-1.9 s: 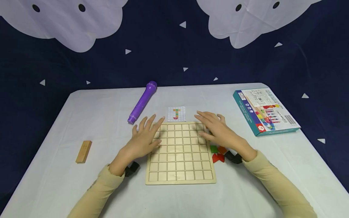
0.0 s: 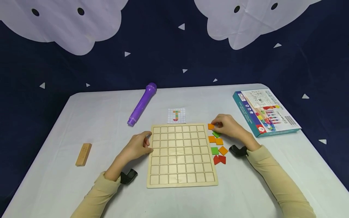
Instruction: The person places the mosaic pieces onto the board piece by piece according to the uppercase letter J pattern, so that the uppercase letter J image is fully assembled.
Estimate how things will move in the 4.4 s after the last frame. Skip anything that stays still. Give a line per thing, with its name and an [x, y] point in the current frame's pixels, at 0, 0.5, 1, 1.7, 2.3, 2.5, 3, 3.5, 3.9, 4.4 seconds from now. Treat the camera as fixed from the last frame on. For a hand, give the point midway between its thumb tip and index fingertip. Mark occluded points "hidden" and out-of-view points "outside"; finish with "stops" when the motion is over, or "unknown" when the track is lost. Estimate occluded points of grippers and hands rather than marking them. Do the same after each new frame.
orange square tile: [211, 127] [214, 126] [210, 125] [193, 129] [180, 133] [178, 134] [174, 135] stops
right hand: [213, 127] [215, 127] [212, 126] [195, 130] [183, 134] [180, 135] [176, 137] [172, 137] [174, 134] [190, 128]

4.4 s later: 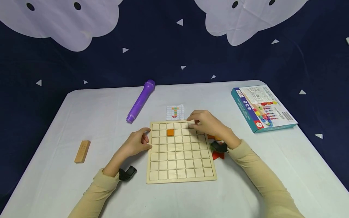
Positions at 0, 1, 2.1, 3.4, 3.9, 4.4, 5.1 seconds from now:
green square tile: [216, 130] [216, 130] [217, 128] [192, 128] [185, 130] [181, 132] [178, 132]
right hand: [189, 124] [214, 127] [218, 129] [193, 130] [186, 132] [181, 134] [178, 134]

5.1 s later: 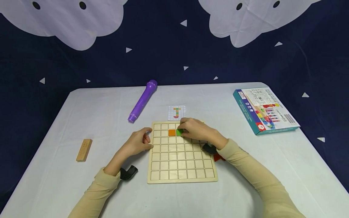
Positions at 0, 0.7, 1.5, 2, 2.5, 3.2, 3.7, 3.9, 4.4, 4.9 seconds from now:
orange square tile: [212, 136] [212, 136] [212, 136] [212, 136] [212, 136] [214, 131] [206, 131] [201, 131] [193, 132] [189, 132]
right hand: [180, 134] [191, 131] [208, 131] [212, 134] [212, 137] [214, 133] [206, 132] [201, 132] [193, 133] [189, 134]

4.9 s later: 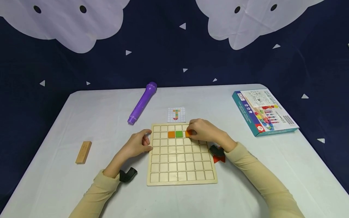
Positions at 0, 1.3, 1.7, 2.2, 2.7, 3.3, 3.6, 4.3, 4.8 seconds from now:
orange square tile: [220, 141] [220, 141] [220, 141] [220, 141] [220, 141] [220, 140] [220, 139] [213, 138] [202, 140]
right hand: [189, 135] [189, 132] [198, 129] [212, 131] [219, 136] [222, 140] [222, 140] [215, 139] [204, 141]

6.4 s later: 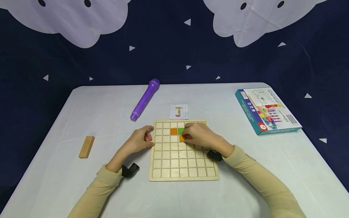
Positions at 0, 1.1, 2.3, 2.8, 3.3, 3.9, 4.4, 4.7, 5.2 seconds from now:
green square tile: hidden hidden [216, 146] [217, 147] [217, 145] [205, 143] [192, 145] [187, 145] [183, 146]
right hand: [184, 140] [201, 140] [218, 146] [218, 147] [219, 146] [206, 145] [193, 147] [188, 147] [184, 147]

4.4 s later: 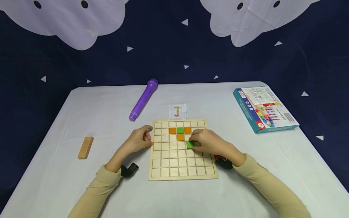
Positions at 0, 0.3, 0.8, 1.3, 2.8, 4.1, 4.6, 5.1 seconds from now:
green square tile: [190, 144] [186, 145] [182, 145] stops
orange square tile: hidden hidden [225, 145] [225, 145] [225, 145] [224, 145] [215, 142] [203, 145]
right hand: [192, 146] [187, 146] [183, 146] [181, 146] [218, 142] [226, 146] [216, 144] [203, 146]

